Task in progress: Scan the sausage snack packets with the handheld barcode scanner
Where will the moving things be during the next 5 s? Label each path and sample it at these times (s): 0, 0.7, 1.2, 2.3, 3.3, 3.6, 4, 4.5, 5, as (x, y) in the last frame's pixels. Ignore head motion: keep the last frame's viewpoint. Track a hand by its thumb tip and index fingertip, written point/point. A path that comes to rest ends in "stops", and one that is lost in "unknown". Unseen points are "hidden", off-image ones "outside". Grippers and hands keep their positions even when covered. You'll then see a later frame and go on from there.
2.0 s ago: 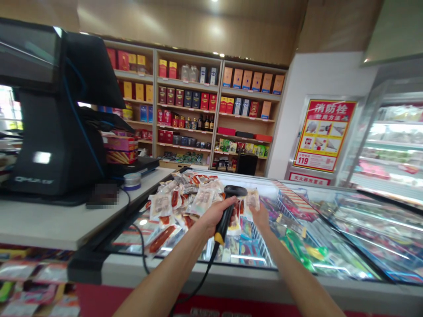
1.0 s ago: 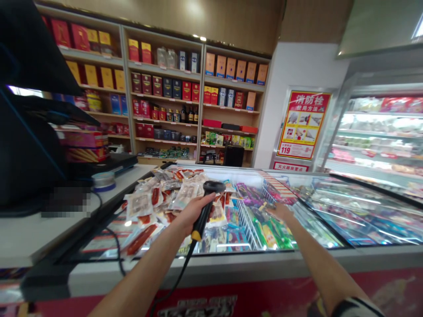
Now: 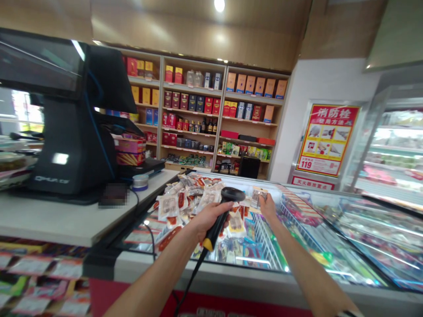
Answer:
black and yellow barcode scanner: (223, 212) (232, 207) (235, 204) (208, 209) (224, 211) (247, 219) (222, 211) (229, 199) (231, 203)
small clear snack packet: (258, 197) (259, 197) (261, 196) (240, 197) (240, 195) (240, 195) (240, 195) (255, 200) (264, 196)
left hand: (231, 203)/(232, 212) (238, 198)/(239, 207) (243, 195)/(242, 204) (213, 201)/(215, 207) (225, 201)/(231, 210) (244, 211)/(246, 207) (222, 204)/(227, 210) (229, 194)/(232, 202) (229, 197)/(236, 206)
right hand: (261, 196)/(261, 196) (262, 196)/(262, 196) (263, 194)/(263, 194) (240, 202)/(243, 195) (235, 212)/(231, 206) (246, 213)/(241, 210) (250, 207)/(258, 209) (259, 204)/(259, 205) (269, 202)/(269, 202)

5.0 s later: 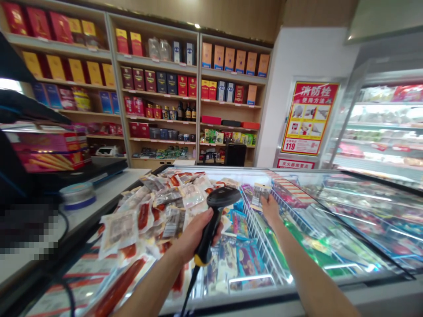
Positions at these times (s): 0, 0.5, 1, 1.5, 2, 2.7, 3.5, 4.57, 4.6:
black and yellow barcode scanner: (215, 217) (206, 212) (203, 208) (203, 209) (208, 214) (203, 209) (195, 206) (203, 212) (203, 212)
small clear snack packet: (260, 195) (269, 199) (281, 199) hidden hidden hidden hidden hidden hidden
small clear snack packet: hidden hidden hidden (232, 186) (248, 193) (269, 196) hidden hidden hidden
red sausage packet: hidden hidden hidden hidden hidden hidden (215, 193) (255, 193) (259, 194)
left hand: (212, 208)/(223, 219) (205, 204)/(214, 217) (201, 200)/(208, 211) (202, 200)/(211, 210) (207, 204)/(213, 216) (203, 202)/(208, 212) (194, 197)/(200, 205) (204, 203)/(212, 211) (204, 203)/(211, 210)
right hand: (263, 196)/(262, 196) (272, 197)/(272, 196) (278, 194)/(281, 190) (230, 191)/(236, 193) (248, 195)/(252, 188) (268, 198)/(271, 193) (211, 195)/(218, 197) (259, 199)/(264, 196) (262, 199)/(267, 197)

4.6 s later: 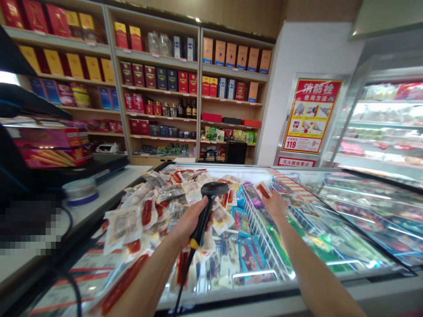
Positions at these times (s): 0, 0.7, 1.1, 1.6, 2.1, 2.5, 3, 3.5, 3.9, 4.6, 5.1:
red sausage packet: (263, 191) (283, 202) stops
red sausage packet: (231, 195) (229, 195) (241, 191) (241, 189) (272, 192) (280, 203) stops
red sausage packet: hidden hidden (230, 196) (230, 196) (230, 196) (230, 196) (244, 195) (251, 193) (246, 192) (244, 192) (269, 197)
right hand: (264, 196)/(269, 194) (222, 200)/(228, 205) (248, 191)/(246, 190) (248, 192)/(245, 190) (275, 196)/(277, 194) (244, 192)/(249, 192) (247, 201)/(245, 189) (251, 196)/(252, 187) (245, 196)/(248, 187) (244, 197)/(244, 186) (265, 196)/(269, 190)

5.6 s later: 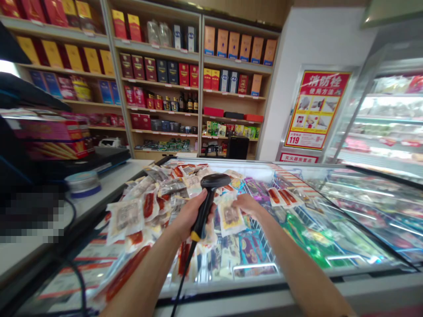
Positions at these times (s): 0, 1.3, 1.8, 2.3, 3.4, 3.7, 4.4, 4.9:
black and yellow barcode scanner: (208, 200) (219, 211) (215, 207) (207, 201) (212, 204) (213, 204) (198, 196) (197, 195)
white and yellow snack packet: (231, 215) (261, 184) (263, 187) (284, 192) (296, 206) stops
red sausage packet: hidden hidden hidden (235, 194) (251, 189) (251, 188) (269, 196) (274, 199)
left hand: (207, 191)/(216, 199) (218, 201)/(226, 214) (214, 198)/(222, 209) (207, 192)/(213, 204) (213, 195)/(218, 206) (214, 196)/(219, 206) (198, 187)/(207, 193) (197, 186)/(205, 192)
right hand: (233, 205)/(235, 206) (267, 178)/(269, 182) (269, 181)/(271, 185) (280, 182)/(282, 176) (249, 192)/(250, 180) (249, 191)/(250, 180) (257, 187)/(259, 184) (219, 194)/(221, 198)

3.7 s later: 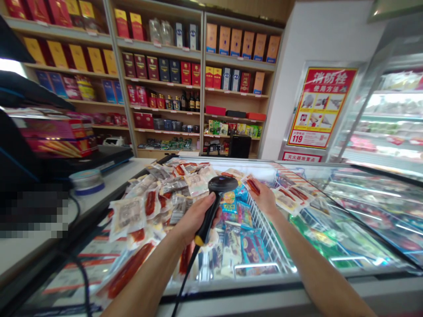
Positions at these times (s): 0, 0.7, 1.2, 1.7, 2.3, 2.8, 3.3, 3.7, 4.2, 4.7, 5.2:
black and yellow barcode scanner: (214, 203) (200, 194) (198, 193) (207, 200) (207, 200) (206, 200) (204, 197) (199, 193) (198, 192) (200, 194) (205, 196)
red sausage packet: (253, 187) (271, 195) (299, 205) stops
white snack packet: hidden (214, 194) (215, 193) (243, 188) (244, 188) (241, 188) (241, 185) (255, 191) (278, 195) stops
white and yellow snack packet: hidden (212, 225) (212, 225) (212, 225) (212, 225) (212, 225) (212, 225) (212, 225) (212, 225) (211, 224) (240, 194)
left hand: (215, 195)/(220, 204) (200, 185)/(208, 191) (198, 184)/(207, 190) (207, 190)/(215, 197) (205, 188)/(217, 196) (204, 188)/(217, 195) (202, 186)/(215, 192) (197, 184)/(207, 192) (196, 184)/(206, 191) (199, 185)/(207, 192) (204, 189)/(213, 195)
right hand: (251, 190)/(252, 178) (259, 186)/(261, 183) (220, 192)/(223, 196) (255, 189)/(259, 191) (255, 189)/(259, 192) (252, 189)/(256, 193) (253, 188)/(257, 193) (267, 191)/(269, 194) (281, 189)/(284, 187) (222, 211)/(227, 214) (241, 197)/(251, 193)

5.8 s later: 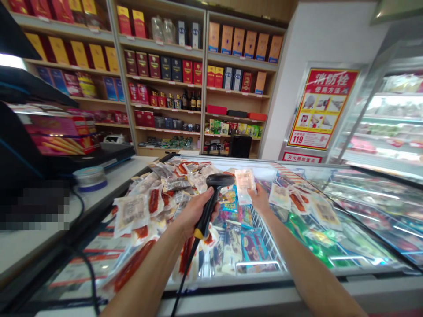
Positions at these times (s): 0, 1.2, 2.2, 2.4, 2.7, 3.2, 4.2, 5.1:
black and yellow barcode scanner: (212, 199) (202, 193) (206, 196) (207, 196) (210, 198) (212, 198) (204, 194) (211, 199)
white and yellow snack packet: (245, 185) (274, 190) (278, 192) (278, 192) (278, 192) (278, 192) hidden hidden
white snack packet: hidden hidden (243, 186) (244, 185) (245, 186) (247, 183) (275, 188) (278, 191)
red sausage packet: hidden hidden (227, 188) (227, 188) (227, 188) (227, 188) (227, 188) (244, 188)
left hand: (212, 190)/(220, 197) (202, 184)/(210, 192) (206, 187)/(213, 195) (206, 188)/(213, 197) (209, 188)/(217, 197) (209, 186)/(221, 195) (202, 183)/(211, 190) (211, 188)/(220, 196)
right hand: (250, 190)/(249, 189) (277, 192)/(281, 189) (253, 191)/(255, 194) (254, 190)/(255, 194) (255, 190)/(256, 194) (257, 189)/(257, 194) (270, 183)/(273, 179) (243, 194)/(244, 180)

